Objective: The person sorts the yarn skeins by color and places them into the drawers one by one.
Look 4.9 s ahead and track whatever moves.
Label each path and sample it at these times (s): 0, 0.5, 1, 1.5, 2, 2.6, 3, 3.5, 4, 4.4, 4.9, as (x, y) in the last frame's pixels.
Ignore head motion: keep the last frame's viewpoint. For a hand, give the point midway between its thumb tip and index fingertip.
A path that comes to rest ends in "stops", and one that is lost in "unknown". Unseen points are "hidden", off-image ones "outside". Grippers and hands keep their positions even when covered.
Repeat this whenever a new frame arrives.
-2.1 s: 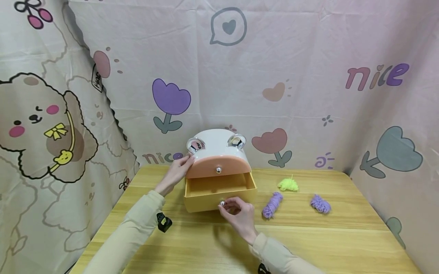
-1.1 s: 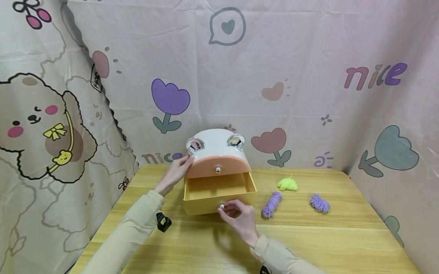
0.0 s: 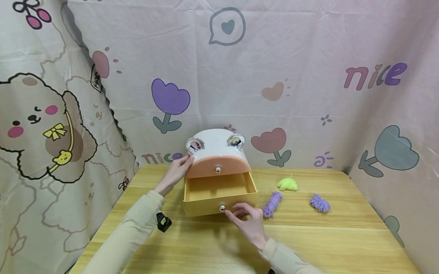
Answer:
long purple yarn skein: (272, 205) (272, 205) (272, 205) (272, 205) (272, 204) (270, 201) (270, 200) (272, 199) (273, 197) (271, 194) (273, 189)
right hand: (226, 214) (241, 212) (261, 204) (268, 203) (266, 206) (269, 208) (272, 208) (275, 206) (278, 204) (274, 200) (280, 197)

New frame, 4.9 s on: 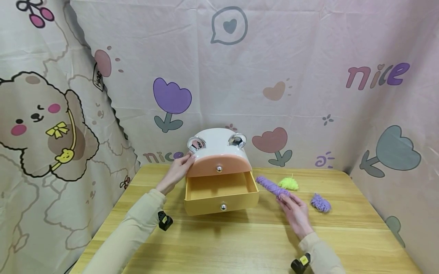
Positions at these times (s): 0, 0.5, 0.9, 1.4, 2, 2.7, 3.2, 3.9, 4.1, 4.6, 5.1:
long purple yarn skein: (274, 188) (278, 176) (263, 177) (240, 178) (221, 181) (218, 194) stops
right hand: (281, 196) (288, 184) (274, 183) (251, 182) (231, 183) (226, 177) (230, 177) (250, 174) (259, 176) (286, 179) (308, 184)

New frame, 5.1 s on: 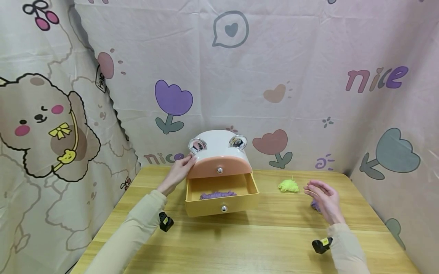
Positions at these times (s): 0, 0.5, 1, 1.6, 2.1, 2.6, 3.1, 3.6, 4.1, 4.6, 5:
short purple yarn skein: (317, 205) (317, 205) (317, 205) (317, 205) (320, 204) (320, 204) (320, 204) (319, 205) (319, 202) (314, 193) (303, 186)
right hand: (309, 186) (321, 190) (323, 196) (321, 202) (319, 203) (318, 205) (320, 206) (319, 206) (318, 204) (310, 193) (303, 185)

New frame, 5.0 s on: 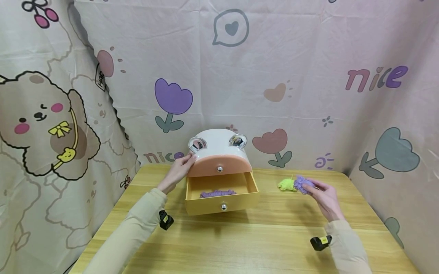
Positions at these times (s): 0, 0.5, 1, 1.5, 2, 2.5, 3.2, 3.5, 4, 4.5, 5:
short purple yarn skein: (303, 185) (287, 178) (265, 176) (251, 176) (246, 176) (239, 188) stops
right hand: (302, 184) (283, 177) (260, 175) (246, 175) (241, 174) (244, 173) (251, 174) (252, 177) (250, 187) (236, 201) (226, 209)

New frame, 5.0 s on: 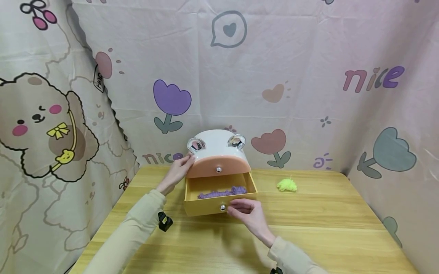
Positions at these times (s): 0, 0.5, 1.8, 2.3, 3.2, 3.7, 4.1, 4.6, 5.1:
yellow drawer with silver knob: (221, 196) (221, 196) (220, 196) (219, 194) (219, 189) (219, 185) stops
right hand: (225, 209) (220, 211) (218, 211) (216, 209) (215, 197) (215, 191) stops

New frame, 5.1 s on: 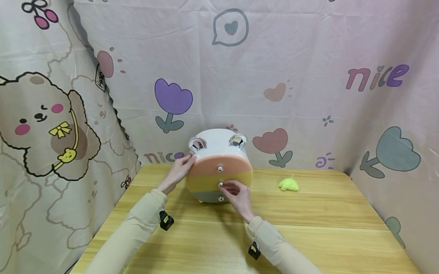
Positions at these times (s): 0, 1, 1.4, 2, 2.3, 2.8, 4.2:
right hand: (217, 189) (216, 202) (216, 202) (216, 202) (215, 202) (215, 202) (216, 214)

